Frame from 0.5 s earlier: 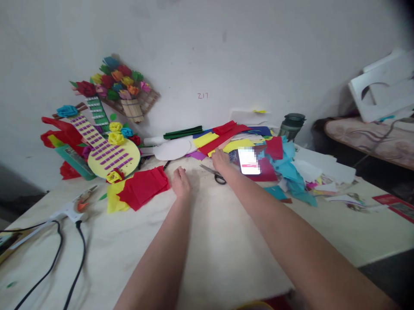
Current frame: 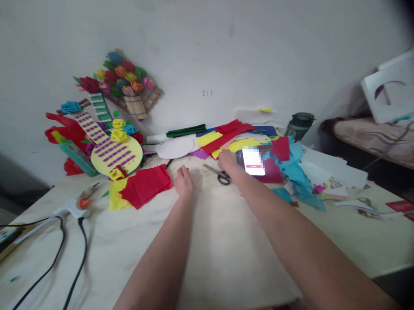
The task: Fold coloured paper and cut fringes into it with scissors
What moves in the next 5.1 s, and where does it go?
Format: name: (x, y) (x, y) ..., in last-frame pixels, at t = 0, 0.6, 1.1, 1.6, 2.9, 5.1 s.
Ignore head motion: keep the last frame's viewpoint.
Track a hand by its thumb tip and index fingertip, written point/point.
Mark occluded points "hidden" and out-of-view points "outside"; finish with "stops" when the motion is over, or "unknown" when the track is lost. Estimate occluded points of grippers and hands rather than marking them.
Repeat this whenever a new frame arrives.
purple crepe paper strip: (201, 154) (201, 154) (198, 153) (194, 151) (191, 148) (197, 170)
left hand: (183, 167)/(186, 167) (178, 157)/(179, 156) (175, 153)/(184, 150) (171, 142)/(183, 138) unknown
right hand: (221, 158)/(220, 157) (211, 156)/(209, 153) (204, 160)/(201, 158) (199, 159)/(198, 160) (199, 148)/(197, 146) (208, 161)/(208, 163)

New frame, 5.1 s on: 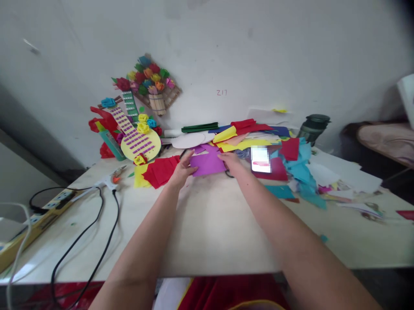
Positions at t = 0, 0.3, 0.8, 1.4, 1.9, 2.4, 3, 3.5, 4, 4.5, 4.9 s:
purple crepe paper strip: (207, 161) (205, 172) (204, 172) (222, 165) (205, 190) (143, 165) (167, 169) (177, 166) (198, 172) (196, 173) (201, 169)
left hand: (199, 168)/(193, 151) (203, 177)/(200, 173) (198, 173)/(196, 171) (206, 174)/(214, 172) (196, 177)/(196, 182) (149, 171)/(150, 166) (173, 177)/(178, 170) (182, 172)/(187, 165) (189, 170)/(189, 166) (187, 170)/(188, 168) (192, 170)/(192, 167)
right hand: (217, 154)/(217, 156) (220, 161)/(219, 161) (220, 168)/(219, 169) (233, 162)/(234, 163) (213, 172)/(215, 171) (164, 215)/(161, 200) (212, 183)/(212, 172) (224, 180)/(219, 171) (242, 162)/(240, 164) (237, 165)/(237, 171) (226, 164)/(224, 168)

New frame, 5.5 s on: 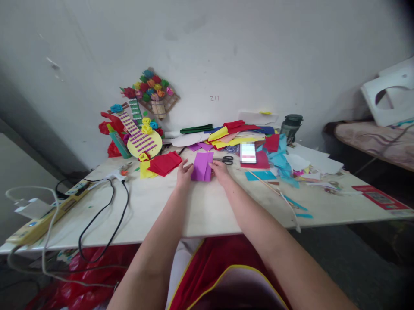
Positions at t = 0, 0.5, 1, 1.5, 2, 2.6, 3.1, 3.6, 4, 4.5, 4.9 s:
purple crepe paper strip: (202, 166) (201, 167) (198, 167) (198, 169) (195, 171) (194, 168) (199, 167) (199, 167) (199, 165) (196, 173) (197, 173)
left hand: (195, 165)/(189, 162) (197, 164)/(199, 164) (184, 166)/(187, 163) (188, 167)/(189, 166) (187, 166)/(191, 165) (183, 166)/(185, 163) (181, 166)/(182, 167) (180, 166)/(181, 166) (178, 165)/(179, 165) (179, 168)/(180, 171) (178, 168)/(180, 171)
right hand: (208, 164)/(209, 166) (204, 165)/(206, 166) (212, 165)/(214, 154) (209, 165)/(210, 153) (204, 165)/(205, 158) (211, 164)/(208, 161) (222, 163)/(221, 154) (226, 163)/(223, 155) (224, 161)/(221, 157) (206, 170)/(211, 166) (208, 174)/(209, 172)

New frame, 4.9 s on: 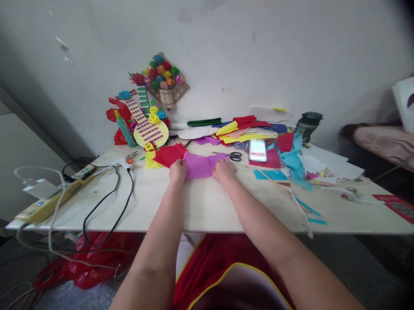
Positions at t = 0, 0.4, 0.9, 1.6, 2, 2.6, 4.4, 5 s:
purple crepe paper strip: (202, 166) (203, 165) (209, 165) (213, 166) stops
right hand: (214, 169)/(216, 166) (228, 159)/(227, 153) (241, 159)/(240, 148) (206, 169)/(210, 159) (209, 170)/(214, 161) (198, 176)/(200, 166) (197, 156)/(201, 158) (188, 154)/(182, 151)

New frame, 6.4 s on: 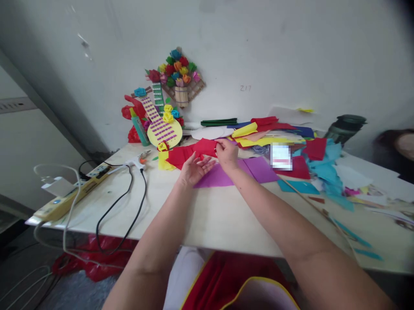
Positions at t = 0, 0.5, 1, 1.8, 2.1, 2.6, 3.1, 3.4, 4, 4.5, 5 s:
red paper rectangle: (205, 148) (213, 163) (214, 172) (208, 169) (207, 171) (207, 174) (207, 173) (206, 173) (206, 173) (206, 173) (212, 172)
left hand: (197, 153)/(204, 156) (204, 161)/(201, 157) (209, 164)/(204, 160) (198, 169)/(198, 166) (196, 172)/(196, 168) (195, 174)/(192, 167) (195, 174)/(192, 167) (195, 174)/(193, 167) (194, 174)/(191, 167) (194, 174)/(192, 166) (217, 173)/(214, 163)
right hand: (218, 143)/(214, 141) (230, 153)/(223, 149) (223, 162)/(221, 162) (221, 166)/(223, 171) (221, 169)/(221, 172) stops

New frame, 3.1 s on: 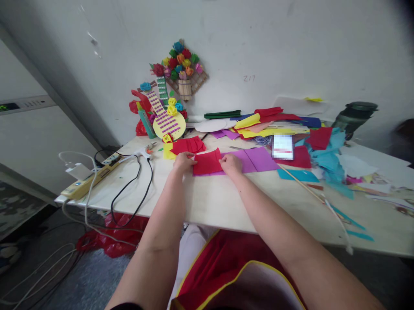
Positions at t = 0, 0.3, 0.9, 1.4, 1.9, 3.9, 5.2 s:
left hand: (197, 163)/(194, 157) (197, 163)/(195, 157) (196, 163)/(193, 157) (196, 163)/(194, 156) (217, 161)/(214, 153) (207, 161)/(212, 156) unknown
right hand: (220, 160)/(221, 163) (220, 160)/(221, 164) (220, 161)/(221, 163) (219, 161)/(221, 163) (221, 161)/(222, 162) (223, 162)/(223, 163) (214, 165)/(216, 156)

